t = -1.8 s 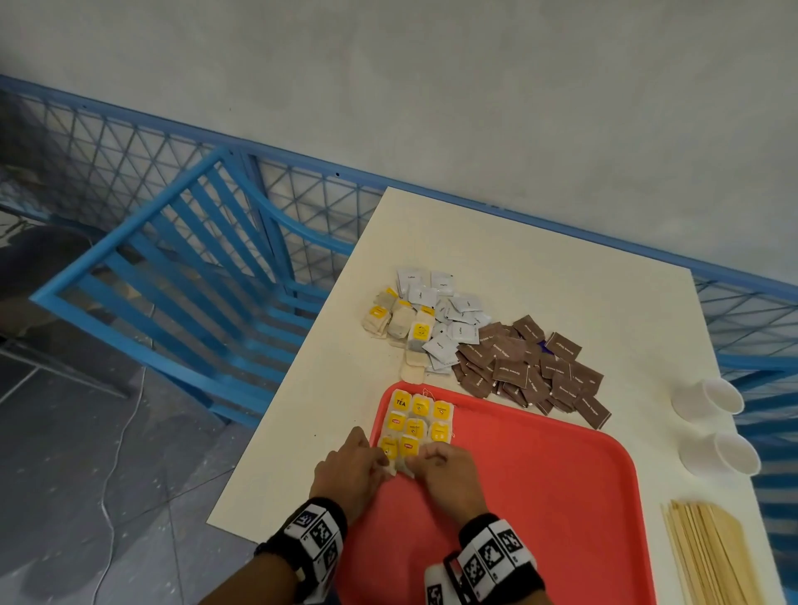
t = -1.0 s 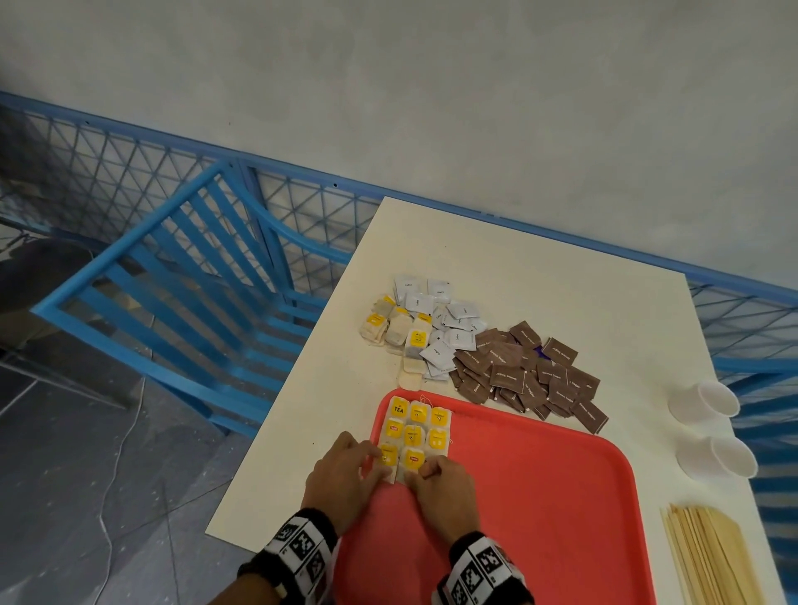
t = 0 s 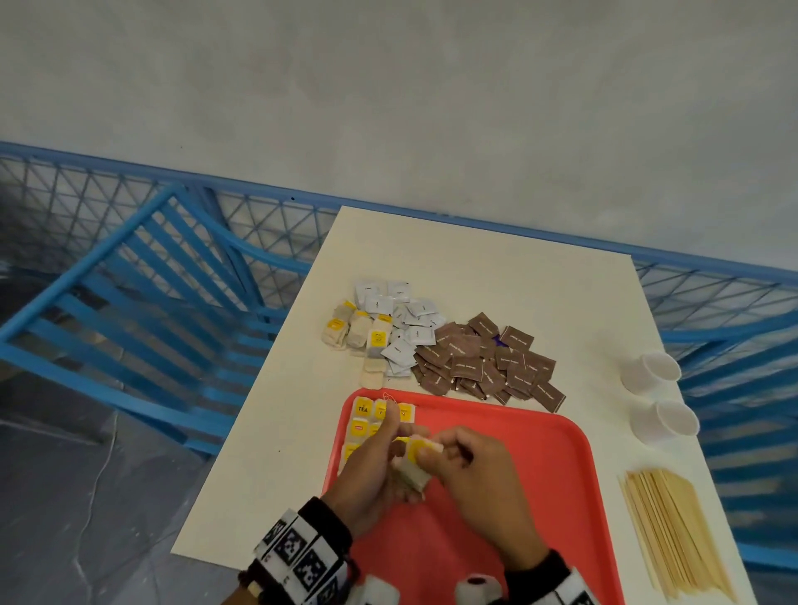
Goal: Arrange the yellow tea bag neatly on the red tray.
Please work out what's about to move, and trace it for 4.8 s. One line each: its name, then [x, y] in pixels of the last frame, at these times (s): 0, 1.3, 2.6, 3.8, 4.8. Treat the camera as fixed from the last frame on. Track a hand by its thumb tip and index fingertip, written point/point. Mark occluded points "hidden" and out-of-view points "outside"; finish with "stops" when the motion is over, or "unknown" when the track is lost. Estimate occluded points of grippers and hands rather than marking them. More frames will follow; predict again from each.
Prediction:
yellow-tagged tea bag: [418, 457] [430, 406] [407, 459] hidden [398, 465]
yellow-tagged tea bag: hidden hidden hidden [403, 455] [427, 442]
left hand: [399, 402]/[432, 437] [419, 407]/[429, 394] [345, 427]/[350, 429] [402, 418]/[416, 438] [411, 422]/[405, 412]
right hand: [419, 454]/[425, 456] [439, 415]/[434, 420] [411, 466]/[412, 476] [412, 443]/[409, 450] [415, 444]/[407, 441]

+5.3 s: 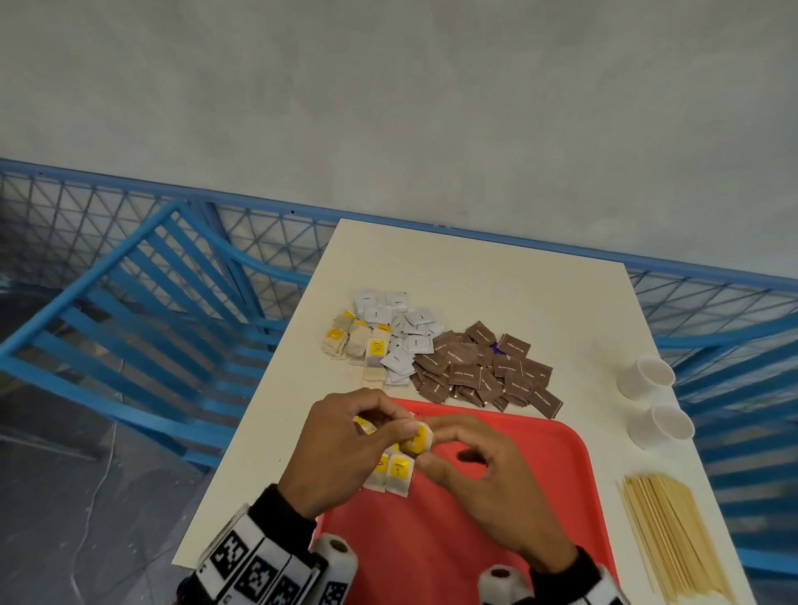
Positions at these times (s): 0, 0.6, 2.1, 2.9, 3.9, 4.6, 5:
yellow-tagged tea bag: [416, 439] [416, 432] [345, 496] [345, 491] [343, 484] stops
bunch of tea bags: hidden hidden hidden hidden [343, 321] [386, 309] [424, 271]
left hand: [423, 425]/[414, 426] [411, 417]/[414, 423] [321, 497]/[320, 497] [340, 510]/[346, 494] [287, 437]/[281, 448] [308, 419]/[306, 429] [351, 396]/[351, 406]
right hand: [415, 461]/[417, 440] [421, 440]/[418, 446] [349, 508]/[367, 513] [373, 476]/[385, 490] [335, 351]/[335, 344] [394, 310]/[386, 305] [433, 274]/[422, 261]

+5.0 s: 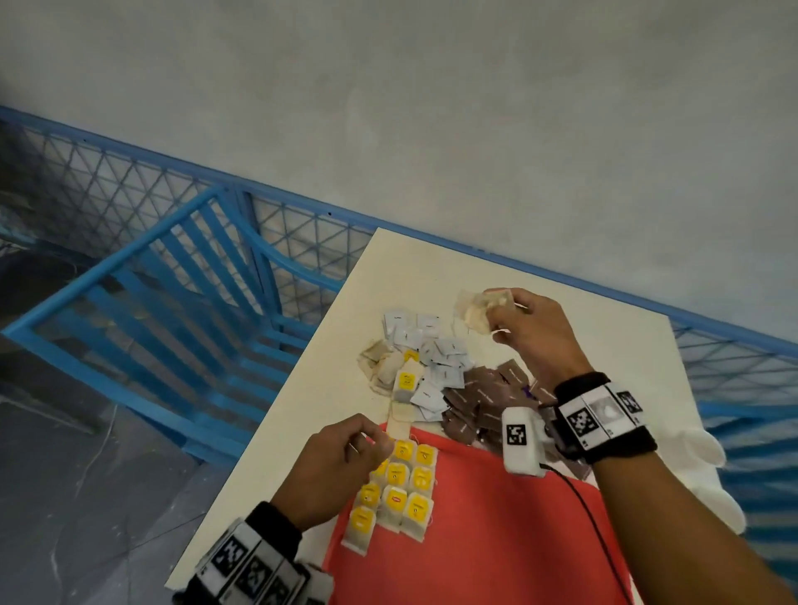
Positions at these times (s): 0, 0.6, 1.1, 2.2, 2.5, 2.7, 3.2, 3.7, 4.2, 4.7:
bunch of tea bags: [481, 311] [424, 524] [412, 562] [410, 515] [438, 533] [461, 548] [386, 515] [372, 514] [328, 497] hidden
yellow-tagged tea bag: hidden hidden hidden hidden [513, 579] [533, 593] [432, 521] [418, 512] [415, 527] [381, 542]
left hand: [391, 444]/[387, 452] [461, 461]/[460, 478] [470, 552]/[453, 597] [453, 530]/[446, 527] [508, 577]/[529, 474] [523, 604]/[545, 573] [433, 510]/[432, 526] [415, 508]/[415, 522] [364, 498]/[371, 497] [368, 551]/[364, 537]
right hand: [491, 316]/[480, 300] [418, 563]/[406, 522] [440, 561]/[420, 541] [573, 506]/[541, 515] [605, 518]/[566, 527] [629, 500]/[571, 479] [474, 513]/[469, 507] [419, 512]/[434, 499] [418, 521]/[424, 535] [395, 542]/[407, 569]

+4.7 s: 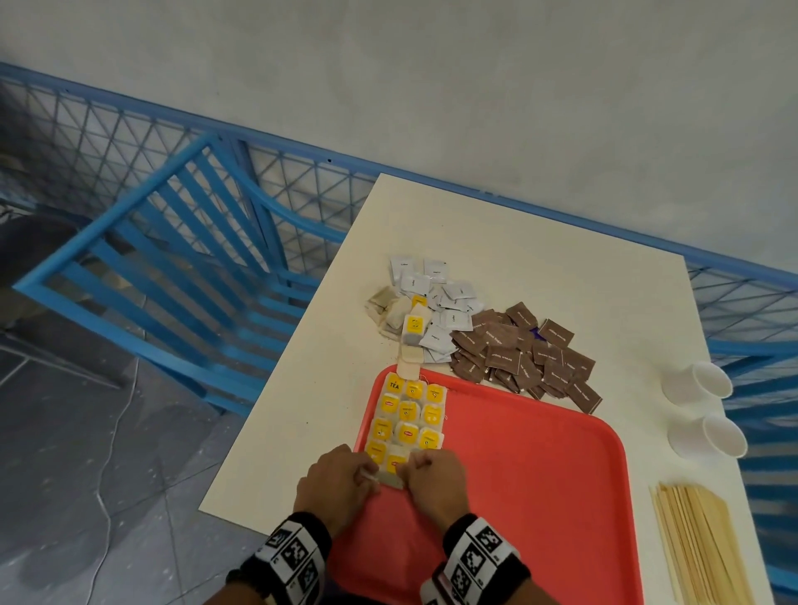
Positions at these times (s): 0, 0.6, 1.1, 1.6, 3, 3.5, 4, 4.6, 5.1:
bunch of tea bags: hidden hidden [387, 475] [412, 485] [417, 405] [416, 418] [406, 425] hidden hidden
yellow-tagged tea bag: hidden hidden [398, 457] [431, 470] [490, 406] [495, 408] [468, 429] [421, 470] [422, 474]
left hand: [381, 477]/[378, 466] [376, 466]/[374, 463] [378, 381]/[441, 431] [404, 386]/[455, 430] [467, 394]/[461, 397] [482, 413]/[474, 393] [449, 425]/[449, 428] [395, 472]/[398, 469] [389, 410]/[398, 434]
right hand: [406, 470]/[419, 491] [391, 460]/[411, 461] [421, 468]/[441, 465] [415, 486]/[422, 471] [509, 429]/[508, 420] [492, 410]/[487, 414] [465, 430]/[463, 431] [425, 474]/[433, 485] [427, 457]/[454, 466]

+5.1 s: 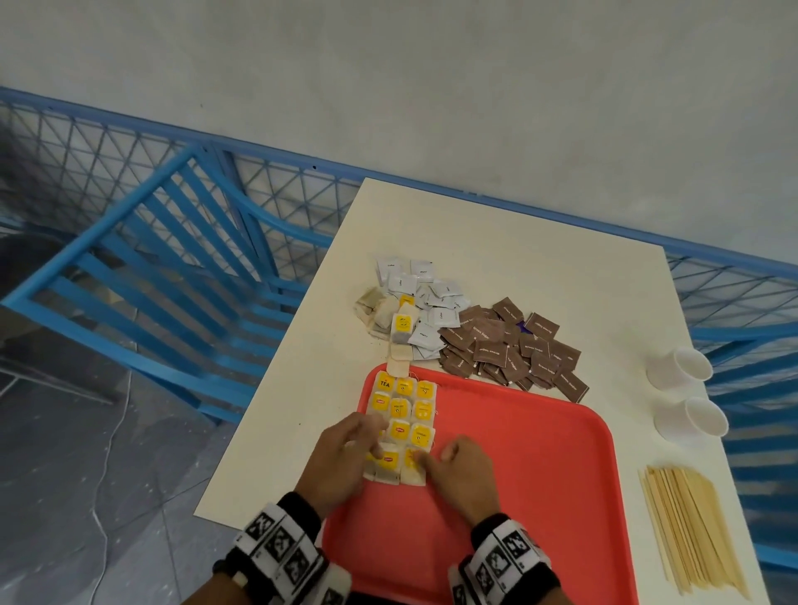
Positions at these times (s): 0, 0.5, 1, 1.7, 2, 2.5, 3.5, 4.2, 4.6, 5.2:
yellow-tagged tea bag: hidden [429, 456] [444, 432] [421, 375] [395, 412] [358, 477] hidden hidden hidden [360, 481]
plain beige tea bag: hidden hidden hidden hidden hidden hidden [360, 478] [502, 484] [501, 477] [420, 440]
left hand: [377, 404]/[387, 428] [415, 376]/[467, 423] [421, 379]/[447, 443] [414, 381]/[408, 385] [385, 421]/[379, 420] [334, 486]/[332, 492] [346, 404]/[404, 443] [500, 482]/[492, 460] [495, 482]/[489, 477] [407, 435]/[403, 438]
right hand: [418, 451]/[444, 458] [421, 466]/[415, 437] [457, 430]/[451, 427] [429, 405]/[432, 399] [399, 414]/[405, 424] [363, 485]/[371, 495] [349, 526]/[356, 478] [492, 466]/[498, 474] [494, 460]/[497, 465] [424, 449]/[431, 456]

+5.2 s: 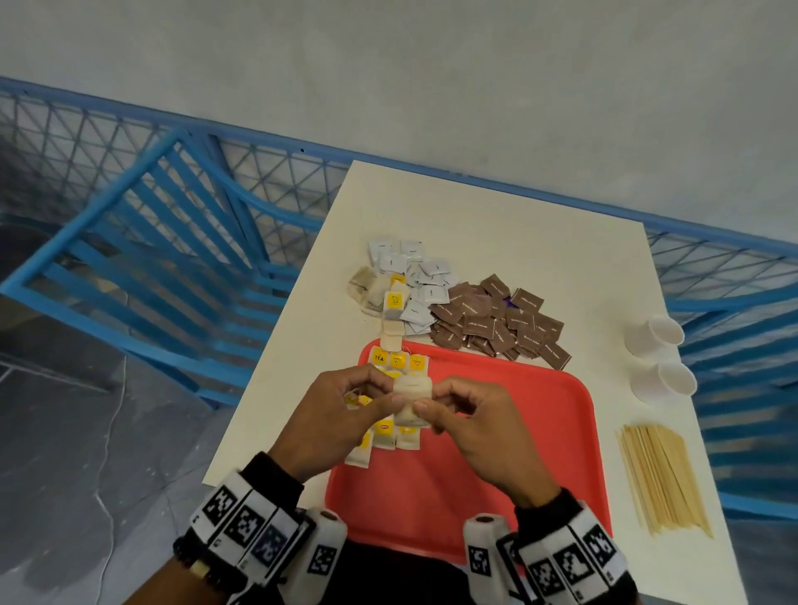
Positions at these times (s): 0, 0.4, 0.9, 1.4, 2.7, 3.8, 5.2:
plain beige tea bag: [411, 398] [392, 459] [380, 454] stops
yellow-tagged tea bag: hidden [280, 429] [272, 422] [312, 430] [428, 385] [416, 438] [402, 449]
left hand: [400, 395]/[396, 398] [325, 417]/[328, 429] [314, 404]/[323, 423] [314, 368]/[361, 404] [418, 394]/[427, 387] [381, 428]/[380, 428] [352, 381]/[352, 386]
right hand: [416, 406]/[422, 413] [392, 467]/[409, 470] [382, 457]/[399, 459] [365, 426]/[381, 433] [444, 377]/[445, 384] [421, 443]/[422, 450] [412, 297]/[408, 306]

